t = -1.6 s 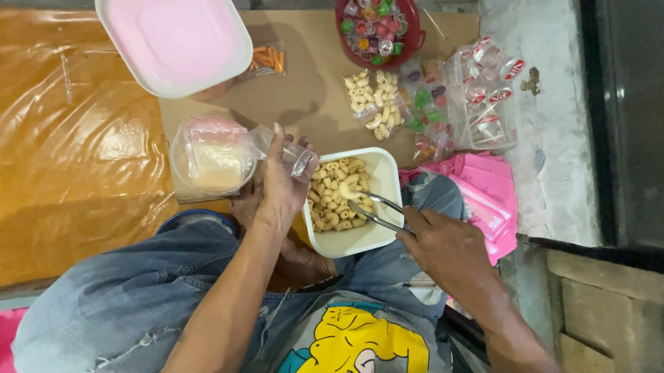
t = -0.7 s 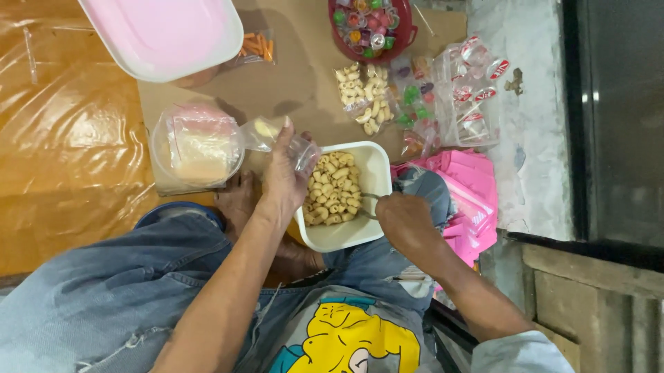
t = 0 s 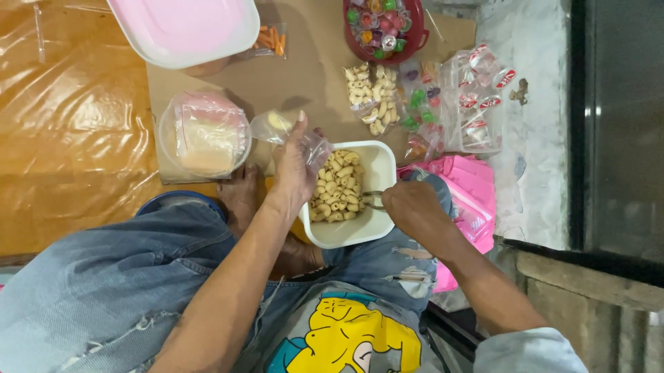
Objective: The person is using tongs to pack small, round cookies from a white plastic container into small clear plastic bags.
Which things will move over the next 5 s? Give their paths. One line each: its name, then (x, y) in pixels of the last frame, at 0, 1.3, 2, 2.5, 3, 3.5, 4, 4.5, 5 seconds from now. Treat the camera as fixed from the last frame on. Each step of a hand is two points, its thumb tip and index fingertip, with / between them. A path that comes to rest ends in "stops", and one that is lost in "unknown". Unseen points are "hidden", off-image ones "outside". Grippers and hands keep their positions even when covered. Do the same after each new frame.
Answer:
metal tongs: (375, 200) (377, 194) (386, 192) (374, 189) (374, 206) (372, 211) (396, 202) (364, 188) (375, 202)
left hand: (302, 114)/(307, 128) (297, 112)/(304, 123) (292, 112)/(302, 122) (298, 111)/(311, 119) (290, 112)/(306, 121) (290, 112)/(305, 123) (291, 112)/(305, 118) (307, 115)/(315, 111) (288, 110)/(297, 125)
right hand: (392, 200)/(399, 213) (394, 206)/(395, 194) (409, 211)/(406, 193) (396, 223)/(406, 184) (391, 218)/(393, 214) (393, 221)/(394, 223) (410, 231)/(416, 197) (378, 220)/(390, 185) (393, 218)/(391, 203)

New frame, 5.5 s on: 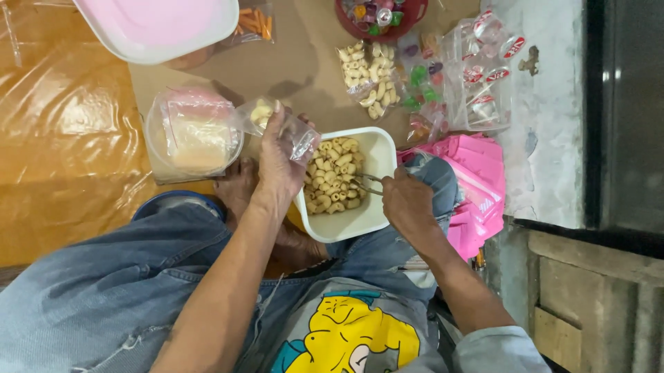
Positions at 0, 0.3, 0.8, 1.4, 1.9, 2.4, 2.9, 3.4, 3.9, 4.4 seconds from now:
metal tongs: (370, 184) (387, 189) (349, 172) (370, 199) (383, 197) (355, 180) (349, 182) (346, 177) (333, 177) (339, 181)
small clear plastic cookie bag: (279, 127) (279, 130) (300, 133) (282, 128) (282, 128) (297, 128) (307, 133) (302, 132) (288, 137) (290, 134)
left hand: (278, 104)/(288, 115) (271, 103)/(283, 116) (312, 118)/(319, 123) (280, 108)/(297, 116) (279, 106)/(292, 114) (307, 115)/(318, 109) (325, 133)/(331, 115) (320, 135)/(330, 107) (263, 117)/(306, 118) (291, 115)/(306, 118)
right hand: (389, 198)/(390, 193) (409, 212)/(408, 193) (355, 202)/(369, 167) (390, 206)/(391, 204) (403, 212)/(402, 205) (364, 207)/(373, 170) (351, 204)/(363, 172) (353, 204)/(366, 168) (344, 201)/(354, 171) (349, 208)/(360, 174)

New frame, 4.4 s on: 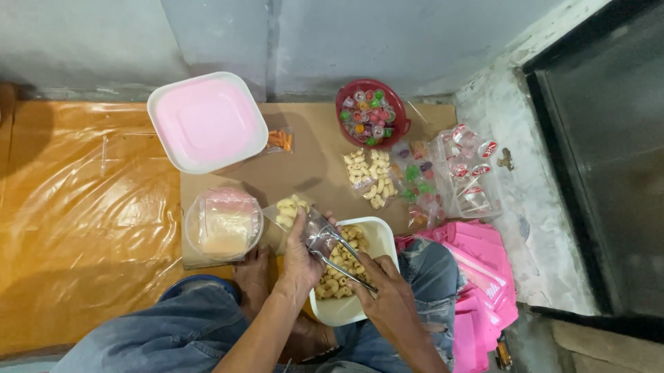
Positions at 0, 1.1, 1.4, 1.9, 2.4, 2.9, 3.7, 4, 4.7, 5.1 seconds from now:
metal tongs: (342, 259) (379, 275) (362, 254) (352, 245) (372, 267) (361, 285) (353, 279) (370, 277) (350, 255) (355, 254)
small clear plastic cookie bag: (302, 221) (291, 216) (295, 218) (305, 215) (292, 208) (293, 211) (293, 213) (293, 214) (299, 210) (295, 208)
left hand: (303, 206)/(315, 208) (288, 200)/(305, 209) (293, 202)/(311, 210) (315, 201)/(322, 206) (301, 201)/(308, 204) (303, 202)/(314, 205) (299, 202)/(313, 205) (297, 203)/(310, 206) (288, 203)/(324, 201) (298, 203)/(308, 198)
right hand: (351, 283)/(360, 253) (404, 289)/(400, 283) (397, 268)/(387, 251) (369, 270)/(370, 242) (395, 293)/(393, 263) (375, 283)/(378, 290) (371, 287)/(367, 281) (386, 289)/(389, 285) (362, 281)/(367, 250) (369, 282)/(376, 254)

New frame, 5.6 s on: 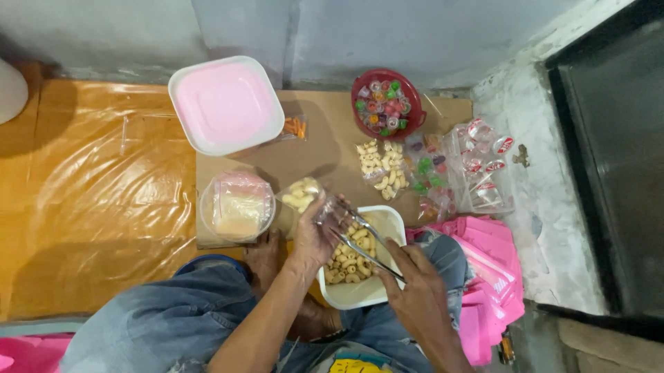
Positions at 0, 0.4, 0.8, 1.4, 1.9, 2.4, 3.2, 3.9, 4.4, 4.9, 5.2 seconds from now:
metal tongs: (367, 243) (384, 268) (371, 272) (380, 248) (362, 236) (374, 240) (386, 265) (374, 227) (389, 245) (374, 268) (380, 257)
left hand: (325, 192)/(328, 188) (312, 186)/(324, 189) (315, 187)/(324, 186) (318, 187)/(323, 193) (324, 189)/(328, 194) (325, 191)/(329, 188) (319, 189)/(328, 191) (321, 188)/(333, 194) (319, 188)/(332, 192) (331, 194)/(347, 185) (328, 192)/(344, 184)
right hand: (377, 269)/(386, 240) (397, 282)/(393, 264) (387, 286)/(387, 275) (402, 277)/(405, 248) (376, 264)/(379, 237) (385, 268)/(391, 240) (409, 273)/(406, 270) (388, 256)/(389, 229) (411, 262)/(408, 241) (392, 274)/(397, 274) (396, 268)/(396, 259)

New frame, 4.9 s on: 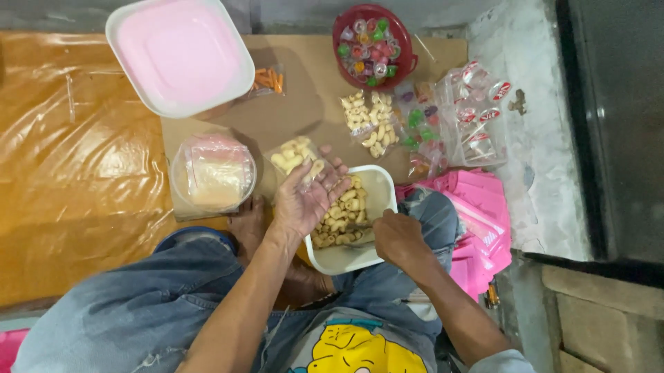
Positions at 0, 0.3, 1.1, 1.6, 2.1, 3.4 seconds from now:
metal tongs: (361, 234) (366, 223) (356, 221) (347, 193) (354, 230) (349, 242)
small clear plastic cookie bag: (300, 161) (294, 161) (288, 162) (296, 170) (289, 166) (323, 159)
left hand: (308, 160)/(326, 149) (305, 158)/(323, 148) (294, 151)/(312, 156) (297, 153)/(321, 155) (287, 152)/(309, 153) (322, 162)/(322, 154)
right hand: (379, 238)/(384, 238) (383, 233)/(383, 223) (377, 225)/(375, 224) (377, 214)/(372, 190) (362, 254)/(380, 222) (348, 169)/(354, 161)

